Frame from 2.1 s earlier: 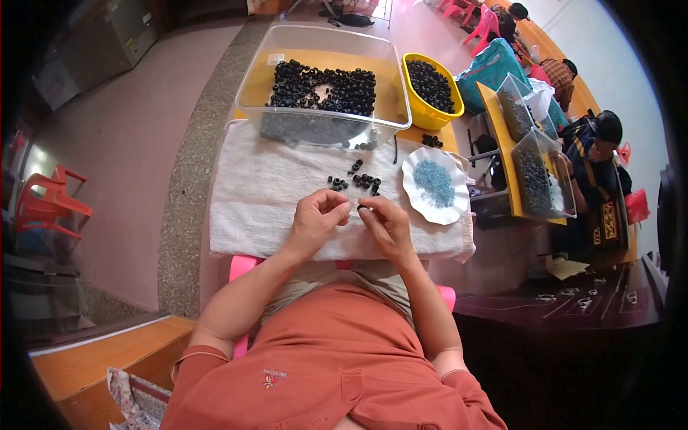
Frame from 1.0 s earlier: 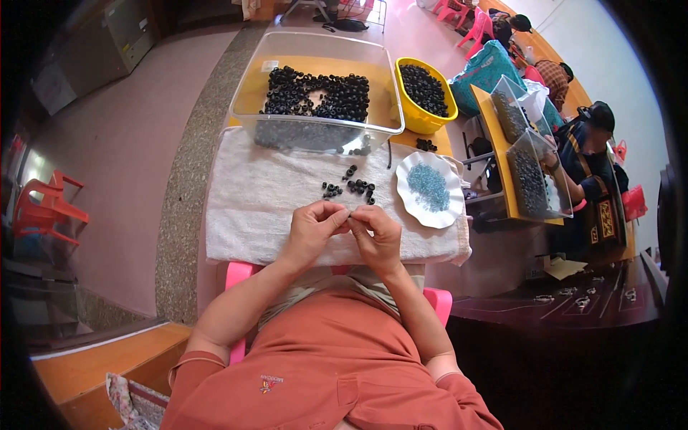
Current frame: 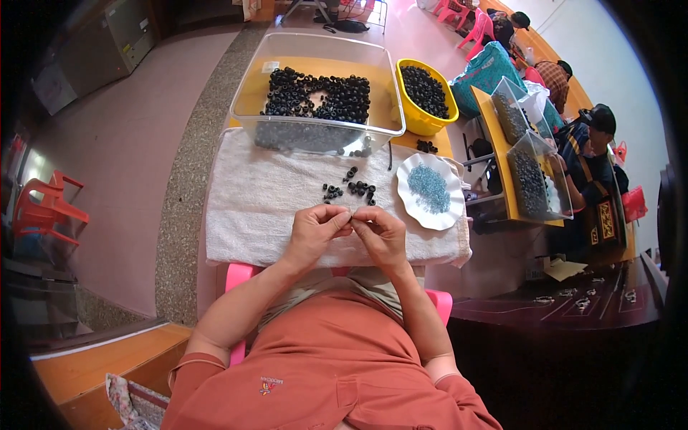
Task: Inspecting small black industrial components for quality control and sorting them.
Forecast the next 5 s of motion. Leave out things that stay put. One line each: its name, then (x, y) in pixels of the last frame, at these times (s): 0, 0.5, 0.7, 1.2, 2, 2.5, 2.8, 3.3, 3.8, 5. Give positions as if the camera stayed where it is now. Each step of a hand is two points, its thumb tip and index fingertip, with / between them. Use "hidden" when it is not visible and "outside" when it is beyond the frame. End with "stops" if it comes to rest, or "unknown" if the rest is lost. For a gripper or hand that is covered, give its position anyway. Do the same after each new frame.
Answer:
right hand: (356, 223)/(356, 217) (357, 225)/(355, 221) (358, 225)/(356, 220) (355, 226)/(353, 222) (352, 227)/(356, 220) (350, 229)/(352, 223) (352, 228)/(355, 224) (350, 228)/(353, 227) (355, 226)/(353, 222) (395, 148)/(397, 147)

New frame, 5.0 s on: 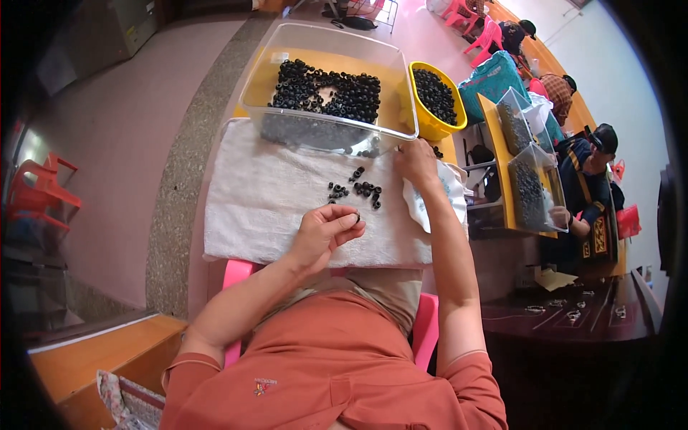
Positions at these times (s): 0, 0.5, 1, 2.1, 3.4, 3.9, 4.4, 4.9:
thin black tweezers: (397, 150) (429, 161) (378, 232) (379, 237) hidden hidden hidden (372, 237)
right hand: (401, 151)/(403, 150) (420, 167)/(425, 153) (370, 232)/(367, 222) (370, 233)/(369, 225) (362, 230)/(361, 224) (364, 230)/(362, 223) (363, 226)/(363, 223) (368, 237)/(365, 226)

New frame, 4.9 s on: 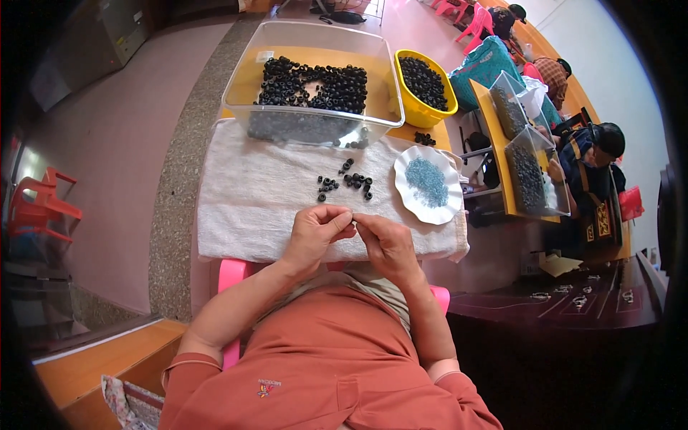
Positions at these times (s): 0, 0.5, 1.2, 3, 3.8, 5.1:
right hand: (361, 228)/(356, 218) (358, 228)/(357, 220) (363, 227)/(359, 224) (369, 233)/(371, 229) (369, 233)/(365, 224) (365, 230)/(363, 221)

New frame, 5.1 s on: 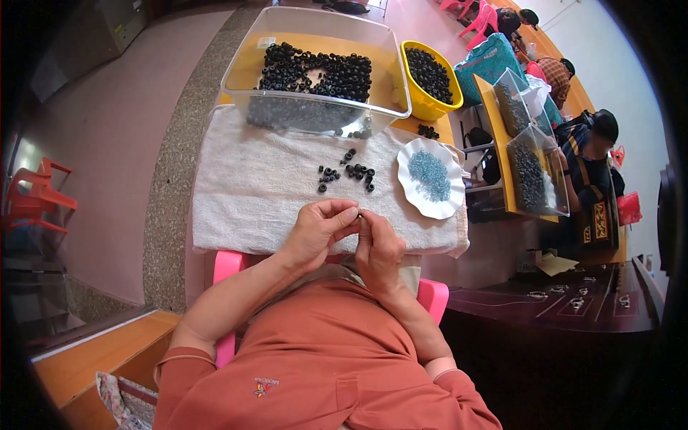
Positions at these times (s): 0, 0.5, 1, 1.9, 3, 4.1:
left hand: (351, 212)/(355, 206) (354, 216)/(357, 209) (362, 226)/(366, 218) (356, 216)/(359, 213) (345, 204)/(352, 204) (346, 206)/(352, 205)
right hand: (366, 223)/(364, 214) (367, 217)/(364, 216) (375, 224)/(371, 237) (370, 227)/(371, 221) stops

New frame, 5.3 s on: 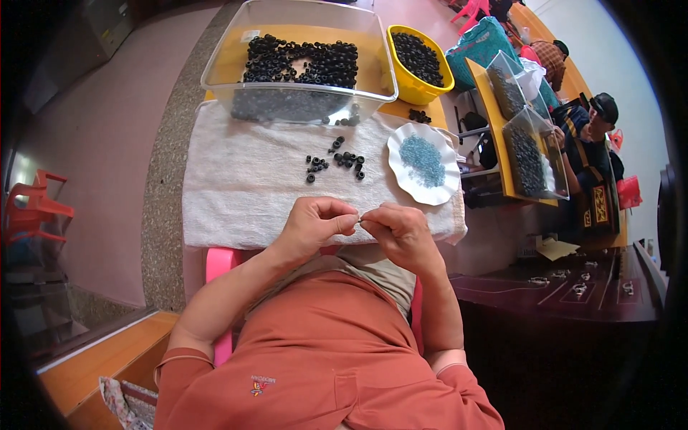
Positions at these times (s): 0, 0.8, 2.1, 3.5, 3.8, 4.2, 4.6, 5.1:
right hand: (368, 224)/(368, 223) (367, 220)/(365, 217) (363, 220)/(363, 216) (361, 218)/(354, 221) (364, 218)/(356, 224) (363, 215)/(355, 222) (367, 215)/(359, 225) (368, 212)/(361, 225)

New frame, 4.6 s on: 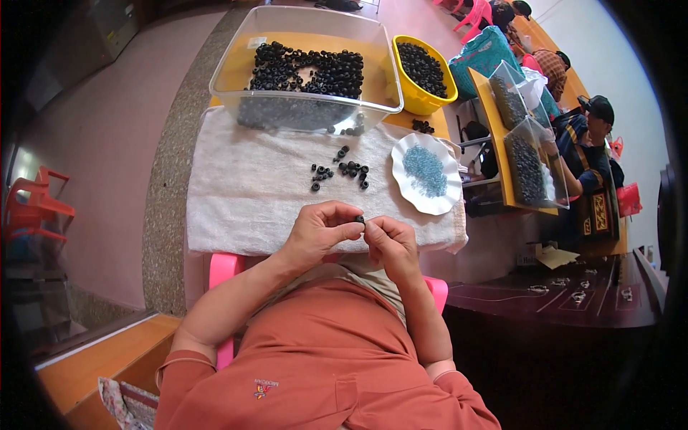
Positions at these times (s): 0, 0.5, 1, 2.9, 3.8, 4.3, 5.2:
right hand: (370, 224)/(362, 234) (371, 221)/(364, 233) (367, 225)/(360, 232) (365, 235)/(370, 229) (371, 229)/(373, 227) (367, 229)/(370, 228) (361, 227)/(362, 218)

